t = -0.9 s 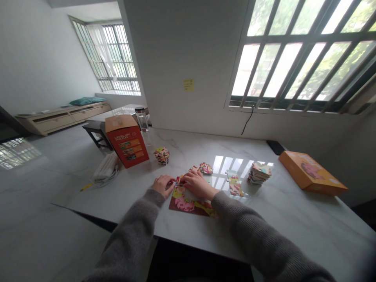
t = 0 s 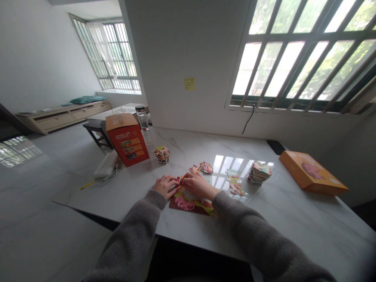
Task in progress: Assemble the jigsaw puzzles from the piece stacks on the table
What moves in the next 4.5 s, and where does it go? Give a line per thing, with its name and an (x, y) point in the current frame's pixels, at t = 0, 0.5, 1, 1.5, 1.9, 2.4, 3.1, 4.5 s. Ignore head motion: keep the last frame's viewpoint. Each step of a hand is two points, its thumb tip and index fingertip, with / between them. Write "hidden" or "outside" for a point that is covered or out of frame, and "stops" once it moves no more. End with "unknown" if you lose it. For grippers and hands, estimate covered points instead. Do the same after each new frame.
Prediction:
red puzzle piece with white circle: hidden hidden hidden (206, 167) (209, 167) (195, 184) stops
mint and red corner puzzle piece: hidden hidden hidden hidden hidden (206, 167) (207, 168) (213, 183)
right hand: (185, 185)/(182, 186) (203, 172)/(198, 169) (193, 175)/(191, 173) (210, 168)/(209, 166) (208, 172)/(208, 165) (197, 187)/(195, 178) (210, 173)/(209, 167) (212, 186)/(210, 180)

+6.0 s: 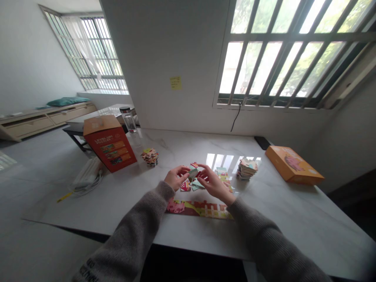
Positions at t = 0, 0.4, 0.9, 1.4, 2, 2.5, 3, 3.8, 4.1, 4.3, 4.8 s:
red puzzle piece with white circle: (186, 186) (186, 186) (186, 186) (186, 186) (186, 186) (186, 186) (186, 186) (186, 186) (188, 185) (188, 186) (186, 174)
mint and red corner puzzle piece: (193, 174) (176, 164) stops
mint puzzle piece with red stripe: (194, 165) (194, 165) (194, 165) (194, 165) (195, 165) (198, 166) (205, 163) (206, 168) stops
left hand: (189, 174)/(191, 171) (174, 161)/(172, 162) (173, 161)/(174, 162) (173, 164)/(176, 163) (171, 168)/(175, 167) stops
right hand: (198, 178)/(197, 166) (197, 179)/(191, 172) (186, 176)/(181, 174) (194, 180)/(188, 180) (202, 170)/(197, 167) (199, 172)/(197, 162) (205, 164)/(204, 161) (189, 193)/(188, 184) (193, 181)/(191, 179) (191, 185)/(187, 177) (188, 172)/(188, 172)

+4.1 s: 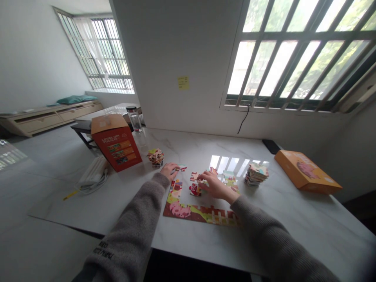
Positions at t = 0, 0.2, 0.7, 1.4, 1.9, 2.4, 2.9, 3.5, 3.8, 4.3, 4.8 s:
red puzzle piece with white circle: (194, 189) (195, 189) (192, 177) (179, 175) (179, 175) (178, 178) (179, 175) stops
left hand: (176, 172)/(180, 169) (176, 172)/(180, 169) (175, 172)/(179, 170) (177, 185)/(175, 179) (180, 190)/(177, 181) stops
right hand: (199, 184)/(198, 182) (197, 189)/(193, 180) (194, 175)/(195, 175) (182, 173)/(182, 173) (179, 177)/(182, 174) (178, 180)/(179, 176) (183, 171)/(181, 164) (185, 166)/(181, 163) (183, 164)/(180, 164) (181, 170)/(181, 166) (179, 170)/(179, 166)

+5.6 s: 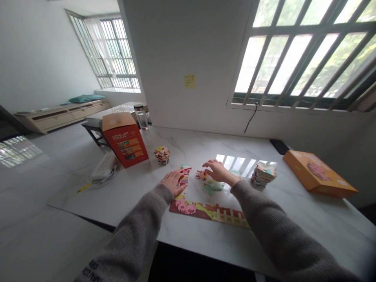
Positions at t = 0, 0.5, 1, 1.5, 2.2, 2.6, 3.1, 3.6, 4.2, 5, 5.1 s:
orange and pink puzzle piece: (201, 175) (201, 175) (201, 175) (201, 175) (201, 175) (201, 175) (200, 184) stops
mint puzzle piece with red stripe: (218, 170) (218, 170) (218, 170) (218, 170) (218, 170) (213, 167) (198, 176) (201, 171) (193, 169) stops
right hand: (206, 170)/(203, 167) (214, 171)/(210, 168) (219, 190)/(214, 182) (217, 188)/(212, 181) (221, 174)/(215, 165) (213, 167)/(214, 169) (199, 174)/(203, 178) (204, 174)/(201, 167) (198, 172)/(193, 168) (196, 171)/(192, 171) (196, 170)/(192, 170)

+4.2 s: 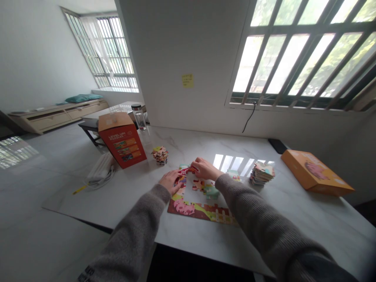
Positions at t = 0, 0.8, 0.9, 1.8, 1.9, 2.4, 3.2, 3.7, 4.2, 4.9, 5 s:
mint and yellow puzzle piece: hidden hidden hidden (209, 186) (209, 185) (211, 172) (212, 173) (206, 170) stops
left hand: (181, 183)/(183, 177) (181, 183)/(183, 177) (181, 183)/(184, 175) (190, 178)/(194, 172) stops
right hand: (196, 172)/(191, 168) (194, 171)/(191, 171) (194, 171)/(190, 170) (215, 195)/(207, 181) (216, 194)/(208, 182) (211, 177)/(210, 167) (213, 177)/(209, 172) (206, 174)/(204, 168) (200, 172)/(201, 168) (213, 175)/(210, 174) (213, 184)/(209, 177)

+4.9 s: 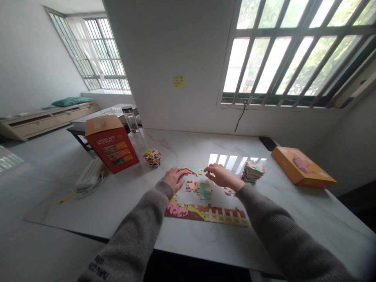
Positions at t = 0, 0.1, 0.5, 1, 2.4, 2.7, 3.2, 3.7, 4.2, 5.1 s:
mint green edge puzzle piece: (205, 190) (205, 190) (204, 189) (211, 176) (210, 172) (209, 172) stops
plain mint green puzzle piece: hidden hidden hidden (205, 193) (205, 193) (205, 193) (205, 193) (205, 193) (205, 192) (211, 184)
left hand: (183, 180)/(187, 173) (183, 180)/(187, 173) (183, 180)/(187, 173) (198, 182)/(196, 173) (198, 178)/(200, 174) (201, 180)/(202, 172) (202, 180)/(202, 172) (201, 179)/(202, 172) (191, 170)/(194, 172) (202, 183)/(204, 176)
right hand: (206, 175)/(204, 174) (207, 184)/(202, 178) (208, 191)/(203, 182) (214, 172)/(218, 176) (210, 175)/(206, 171) (210, 175)/(206, 172) (209, 177)/(203, 174) (210, 178)/(204, 174) (207, 200)/(203, 188) (215, 190)/(212, 182)

